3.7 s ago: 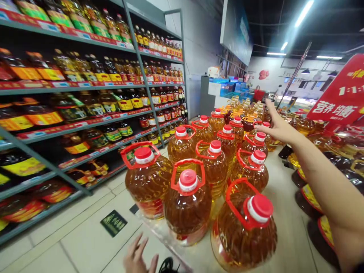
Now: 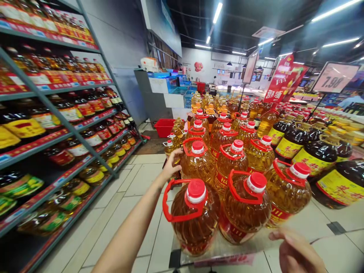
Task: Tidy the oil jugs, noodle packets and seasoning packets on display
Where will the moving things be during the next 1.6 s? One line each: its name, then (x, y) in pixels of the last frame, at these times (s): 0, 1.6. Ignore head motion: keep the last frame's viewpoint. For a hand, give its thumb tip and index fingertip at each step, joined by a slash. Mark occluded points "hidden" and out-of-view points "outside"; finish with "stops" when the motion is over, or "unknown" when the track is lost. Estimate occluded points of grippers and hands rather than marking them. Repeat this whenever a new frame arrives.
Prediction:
right hand: (285, 252)/(286, 238) (187, 143)/(194, 141)

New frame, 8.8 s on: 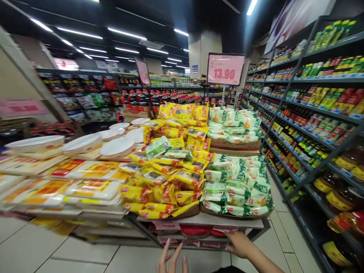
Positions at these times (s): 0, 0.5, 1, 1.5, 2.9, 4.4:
white and green noodle packet: (252, 199) (252, 199) (252, 199) (252, 199) (261, 181) (259, 189)
right hand: (227, 253)/(223, 236) (241, 263)/(237, 248) (266, 223)/(267, 221) outside (276, 180)/(275, 173) (267, 183)/(265, 178)

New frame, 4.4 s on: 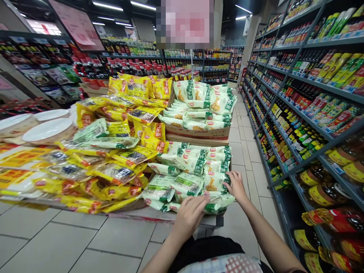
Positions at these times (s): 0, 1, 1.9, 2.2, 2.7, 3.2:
white and green noodle packet: (216, 187) (212, 196) stops
left hand: (199, 207)/(209, 199) (170, 184)/(172, 176) (143, 194)/(150, 190) (145, 196)/(153, 194) (145, 196)/(151, 195) (146, 200)/(154, 199)
right hand: (225, 181)/(225, 174) (204, 162)/(201, 155) (192, 144)/(192, 139) (191, 148)/(195, 148) (192, 159)/(190, 150) (183, 173)/(187, 164)

